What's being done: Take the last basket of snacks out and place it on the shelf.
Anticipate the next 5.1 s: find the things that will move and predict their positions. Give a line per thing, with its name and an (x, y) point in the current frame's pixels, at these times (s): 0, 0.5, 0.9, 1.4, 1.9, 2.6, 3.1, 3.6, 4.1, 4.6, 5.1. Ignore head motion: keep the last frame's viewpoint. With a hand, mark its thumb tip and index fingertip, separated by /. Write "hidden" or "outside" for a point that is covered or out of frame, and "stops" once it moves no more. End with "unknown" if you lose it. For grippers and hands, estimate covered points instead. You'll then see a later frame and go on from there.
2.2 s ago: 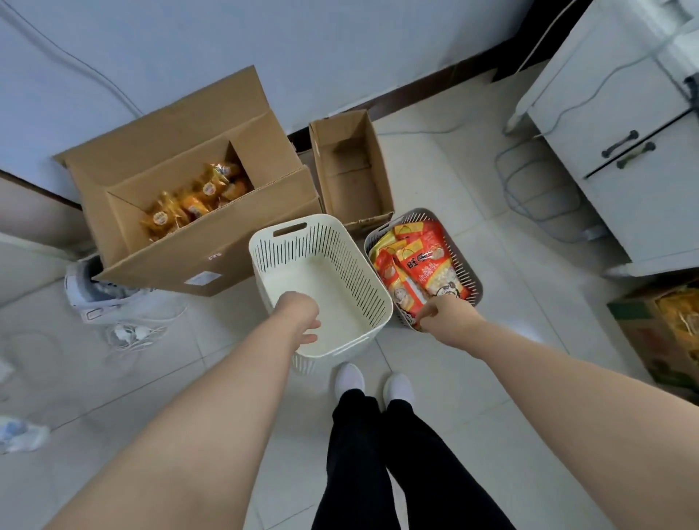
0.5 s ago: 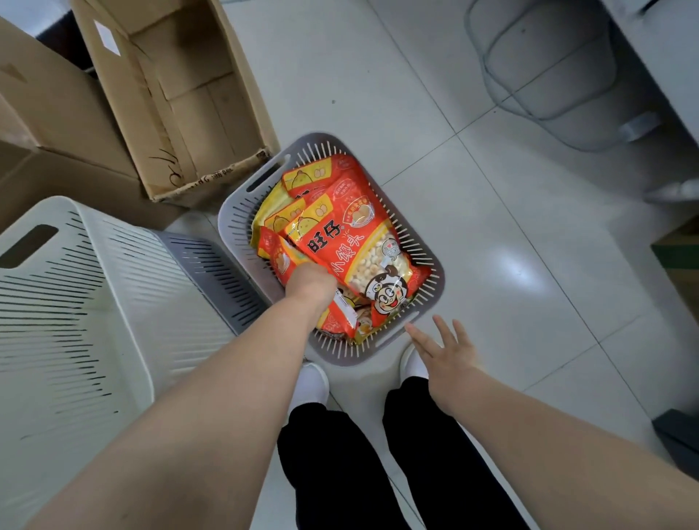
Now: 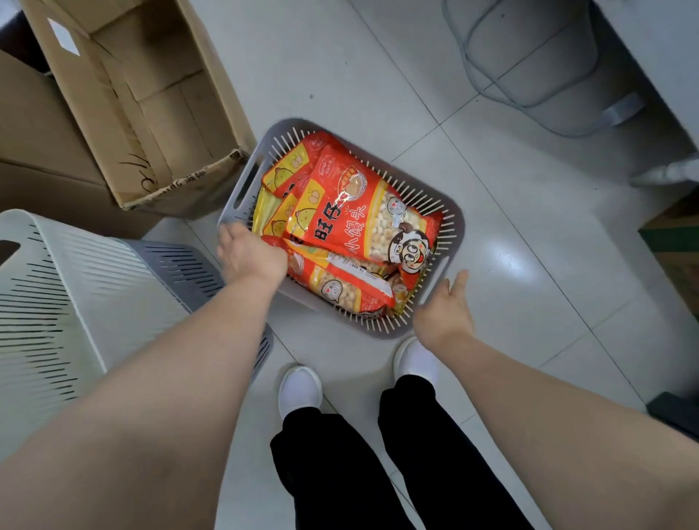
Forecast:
gray plastic basket: (342, 227) (367, 236) (369, 252) (409, 322) outside hidden hidden hidden hidden hidden hidden
left hand: (269, 253)/(237, 227) (270, 234)/(243, 229) (268, 198)/(260, 225) (256, 216)/(225, 265) unknown
right hand: (424, 310)/(445, 281) (432, 278)/(464, 272) (462, 251)/(467, 271) (575, 296)/(566, 325) unknown

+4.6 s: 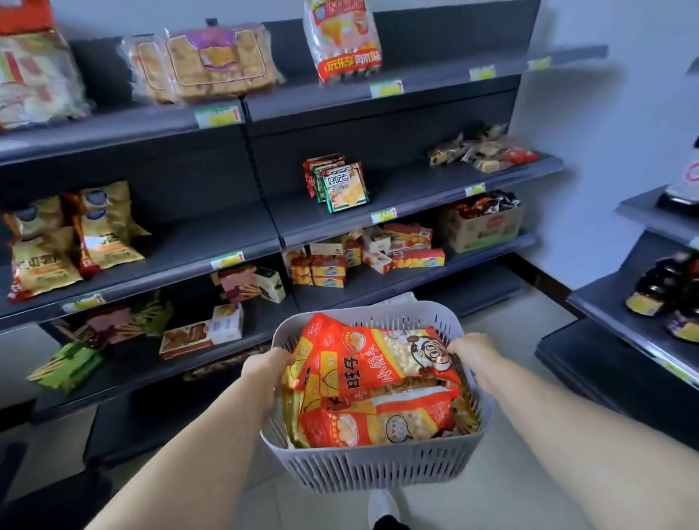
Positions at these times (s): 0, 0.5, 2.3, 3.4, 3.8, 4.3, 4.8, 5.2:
gray plastic basket: (377, 393) (400, 298) stops
red snack bag with cow cartoon: (391, 357) (391, 357) (391, 357) (395, 226) (403, 223) (422, 229) (428, 236) (422, 235)
red snack bag with cow cartoon: (377, 419) (377, 419) (377, 419) (377, 419) (377, 419) (377, 419) (421, 309) (407, 272)
left hand: (295, 365)/(289, 367) (348, 289)/(343, 297) (374, 289)/(367, 296) (386, 225)/(391, 224) (382, 202)/(382, 205) (384, 290)/(379, 292) (376, 312)/(376, 317) (392, 255)/(389, 256)
right hand: (448, 351)/(449, 347) (451, 274)/(449, 273) (435, 253)/(428, 254) (427, 254)/(419, 249) (416, 245)/(407, 237) (434, 235)/(438, 233) (440, 243)/(443, 241) (433, 242)/(439, 238)

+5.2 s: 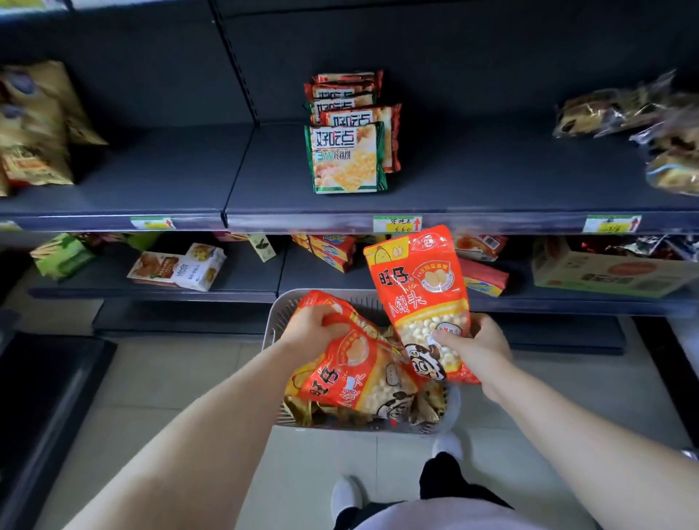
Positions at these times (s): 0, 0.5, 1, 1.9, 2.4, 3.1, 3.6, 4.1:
red snack bag with cow cartoon: (423, 306) (432, 307) (423, 316) (462, 312) (474, 299) outside hidden hidden
red snack bag with cow cartoon: (355, 366) (361, 347) (362, 352) (391, 351) (377, 302) outside hidden hidden
left hand: (347, 325)/(344, 322) (312, 317)/(307, 307) (358, 362)/(348, 362) (383, 360)/(380, 351) (360, 312)/(367, 294) (666, 101)/outside unknown
right hand: (431, 332)/(453, 323) (435, 331)/(458, 327) (429, 341)/(451, 336) (461, 336)/(484, 333) (470, 326)/(496, 324) outside unknown

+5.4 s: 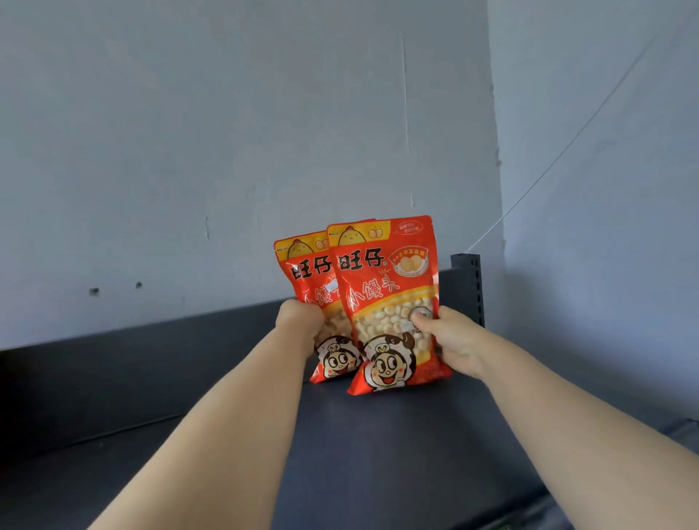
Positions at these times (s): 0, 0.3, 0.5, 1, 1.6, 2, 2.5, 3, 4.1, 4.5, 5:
red snack bag with cow cartoon: (389, 304) (394, 312) (394, 312) (380, 320) (369, 387) stops
red snack bag with cow cartoon: (324, 304) (323, 303) (324, 302) (315, 310) (315, 326) stops
left hand: (319, 307)/(311, 310) (319, 312)/(320, 312) (316, 311)/(313, 313) (292, 352)/(280, 354) outside unknown
right hand: (406, 314)/(405, 314) (404, 316)/(408, 317) (400, 317)/(411, 315) (399, 364)/(410, 353) outside unknown

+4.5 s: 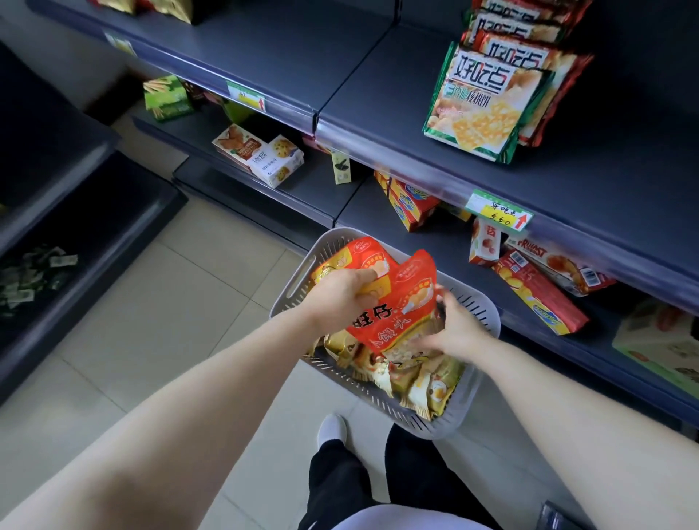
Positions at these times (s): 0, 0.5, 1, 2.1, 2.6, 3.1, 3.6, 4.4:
red snack bag with bee cartoon: (399, 311) (412, 284) (457, 303) (514, 296) outside hidden hidden hidden
red snack bag with bee cartoon: (360, 262) (360, 262) (372, 297) (391, 277) (569, 308) hidden hidden hidden
left hand: (376, 298)/(380, 287) (373, 216)/(361, 206) (354, 308)/(354, 304) (381, 274)/(376, 260) (561, 278)/(554, 264) unknown
right hand: (401, 344)/(432, 289) (417, 298)/(438, 290) (463, 303)/(478, 305) (518, 318)/(524, 321) outside unknown

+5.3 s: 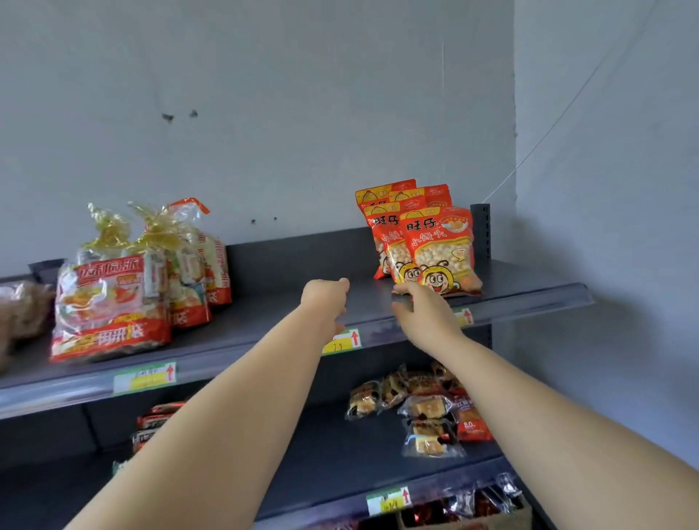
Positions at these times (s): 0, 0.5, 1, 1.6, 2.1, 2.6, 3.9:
left hand: (345, 282)/(344, 292) (215, 400)/(219, 411) outside outside outside outside outside
right hand: (394, 298)/(395, 281) (292, 413)/(294, 399) outside outside outside outside outside

